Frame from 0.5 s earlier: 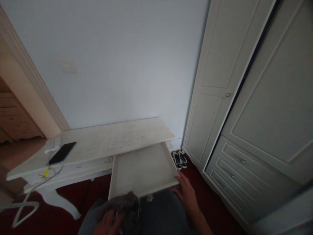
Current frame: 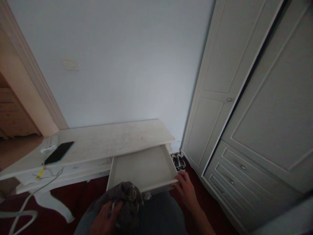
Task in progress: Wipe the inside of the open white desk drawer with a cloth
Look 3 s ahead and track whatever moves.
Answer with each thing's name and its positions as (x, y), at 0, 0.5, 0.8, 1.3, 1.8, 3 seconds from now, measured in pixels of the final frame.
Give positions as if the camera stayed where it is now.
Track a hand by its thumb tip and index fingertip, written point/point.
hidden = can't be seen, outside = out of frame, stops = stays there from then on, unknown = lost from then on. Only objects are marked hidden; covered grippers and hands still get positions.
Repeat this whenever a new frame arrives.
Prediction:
gray-brown patterned cloth: hidden (131, 206) (130, 199) (163, 191) hidden (169, 179)
right hand: (174, 183)/(174, 181) (173, 183)/(173, 181) (173, 183)/(173, 180) (180, 183)/(174, 177) (177, 182)/(174, 178) (167, 179)/(166, 170)

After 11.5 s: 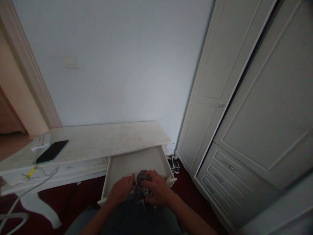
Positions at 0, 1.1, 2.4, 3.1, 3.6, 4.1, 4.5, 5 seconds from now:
gray-brown patterned cloth: (144, 185) (164, 188) (139, 192) (139, 191) (152, 190) (152, 190) (139, 192) (149, 190)
left hand: (132, 184)/(134, 181) (131, 180)/(133, 186) (129, 183)/(132, 179) (130, 183)/(132, 180) (132, 180)/(134, 183) (133, 178)/(133, 184) (131, 181)/(133, 180) (133, 179)/(133, 182)
right hand: (145, 201)/(141, 186) (157, 188)/(156, 178) (133, 200)/(135, 183) (132, 200)/(134, 183) (147, 195)/(148, 179) (149, 193)/(150, 178) (129, 204)/(134, 184) (142, 198)/(146, 181)

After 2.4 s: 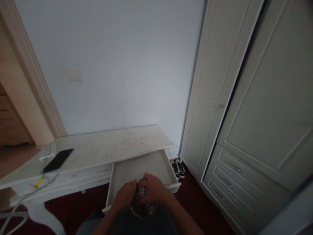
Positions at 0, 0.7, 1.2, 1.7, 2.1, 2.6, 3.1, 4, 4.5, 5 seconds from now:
gray-brown patterned cloth: (144, 198) (144, 197) (157, 196) (157, 196) (143, 199) (154, 196) (160, 194) (154, 195) (158, 195) (142, 194)
left hand: (133, 190)/(136, 185) (135, 189)/(137, 186) (137, 186)/(138, 189) (137, 184)/(137, 190) (136, 187)/(137, 186) (138, 185)/(138, 188) stops
right hand: (138, 207)/(139, 189) (137, 207)/(139, 189) (152, 201)/(152, 185) (154, 199)/(154, 183) (134, 211)/(138, 190) (147, 204)/(150, 187) (154, 199)/(155, 183) (148, 203)/(151, 186) (152, 201)/(153, 185) (136, 198)/(135, 176)

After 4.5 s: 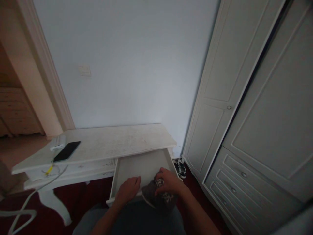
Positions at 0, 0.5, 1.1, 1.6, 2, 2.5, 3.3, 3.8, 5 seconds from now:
gray-brown patterned cloth: (159, 193) (143, 190) (145, 189) (121, 176) (118, 183) (117, 170) (116, 176) (118, 170) hidden
right hand: (153, 198)/(155, 182) (138, 194)/(137, 172) (158, 172)/(159, 175) (153, 178)/(157, 177) (153, 179)/(157, 178) (153, 180)/(157, 178) (153, 180)/(157, 180) (153, 181)/(157, 179) (153, 183)/(158, 185)

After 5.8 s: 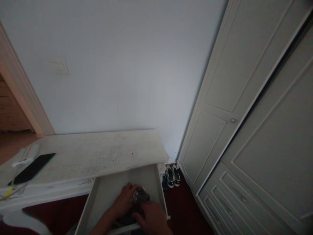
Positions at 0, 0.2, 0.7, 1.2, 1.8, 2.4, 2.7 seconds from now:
gray-brown patterned cloth: hidden (120, 202) (118, 205) (118, 198) (119, 190) (136, 185) (112, 191)
right hand: (133, 216)/(140, 213) (133, 216)/(140, 215) (134, 213)/(141, 216) (133, 211)/(138, 202) (113, 189)/(116, 178) (132, 181)/(136, 169) (103, 198)/(100, 191)

